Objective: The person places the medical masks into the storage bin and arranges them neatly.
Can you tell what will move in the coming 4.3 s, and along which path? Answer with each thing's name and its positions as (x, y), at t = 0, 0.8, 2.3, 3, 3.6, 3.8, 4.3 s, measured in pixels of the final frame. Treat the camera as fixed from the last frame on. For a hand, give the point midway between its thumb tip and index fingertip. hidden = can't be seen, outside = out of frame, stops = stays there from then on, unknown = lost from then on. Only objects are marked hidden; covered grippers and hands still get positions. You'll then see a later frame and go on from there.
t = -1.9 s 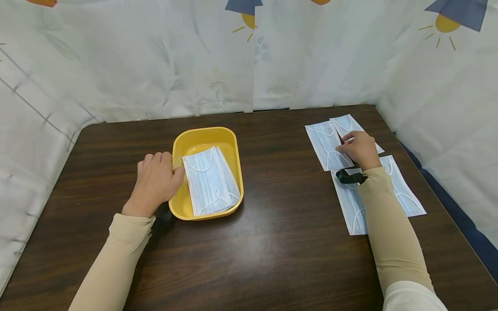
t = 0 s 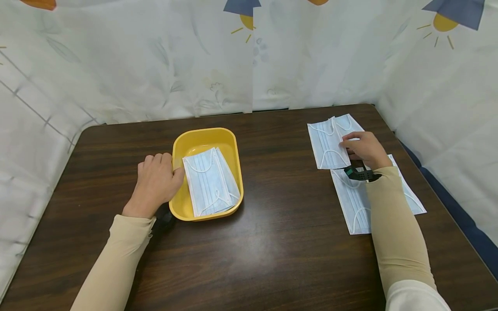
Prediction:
light blue medical mask: (328, 144) (325, 146) (320, 147) (317, 147) (314, 144) stops
right hand: (336, 142) (333, 142) (329, 143) (325, 142) (323, 138) stops

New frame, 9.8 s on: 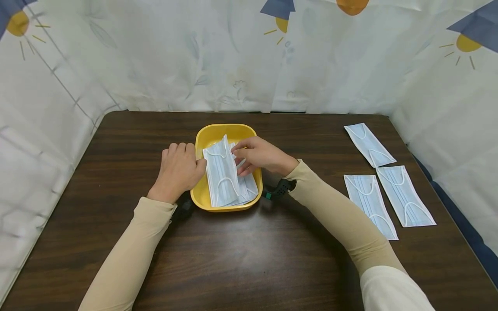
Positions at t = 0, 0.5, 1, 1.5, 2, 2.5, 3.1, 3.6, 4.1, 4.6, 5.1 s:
right hand: (224, 154) (228, 151) (234, 147) (243, 145) (253, 143) (267, 143) (282, 142) (297, 142) (313, 142) (328, 142) (337, 145)

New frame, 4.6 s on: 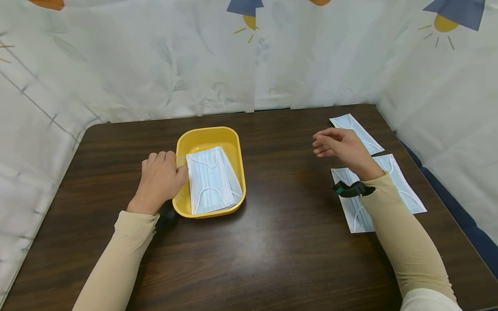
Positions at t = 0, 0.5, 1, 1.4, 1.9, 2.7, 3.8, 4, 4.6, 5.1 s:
light blue medical mask: (355, 204) (355, 204) (355, 204) (355, 204) (355, 204) (355, 204) (363, 187) (359, 186) (359, 186) (354, 183)
right hand: (310, 137) (320, 140) (327, 147) (338, 152) (349, 155) (352, 160) (347, 164) (345, 161) (347, 171) (343, 168)

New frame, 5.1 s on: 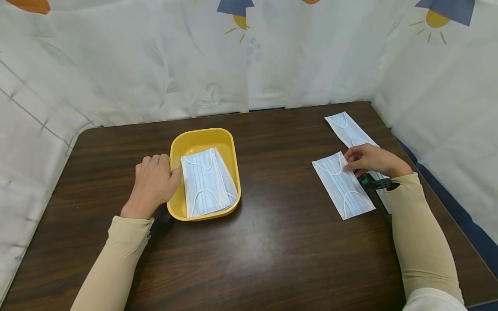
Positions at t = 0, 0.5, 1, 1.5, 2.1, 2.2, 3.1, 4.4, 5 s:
light blue medical mask: (342, 185) (342, 184) (340, 181) (340, 177) (336, 174) (335, 172) (323, 166) (294, 154) (280, 150)
right hand: (339, 167) (341, 170) (340, 169) (337, 161) (333, 160) (333, 159) (323, 151) (295, 139) (281, 135)

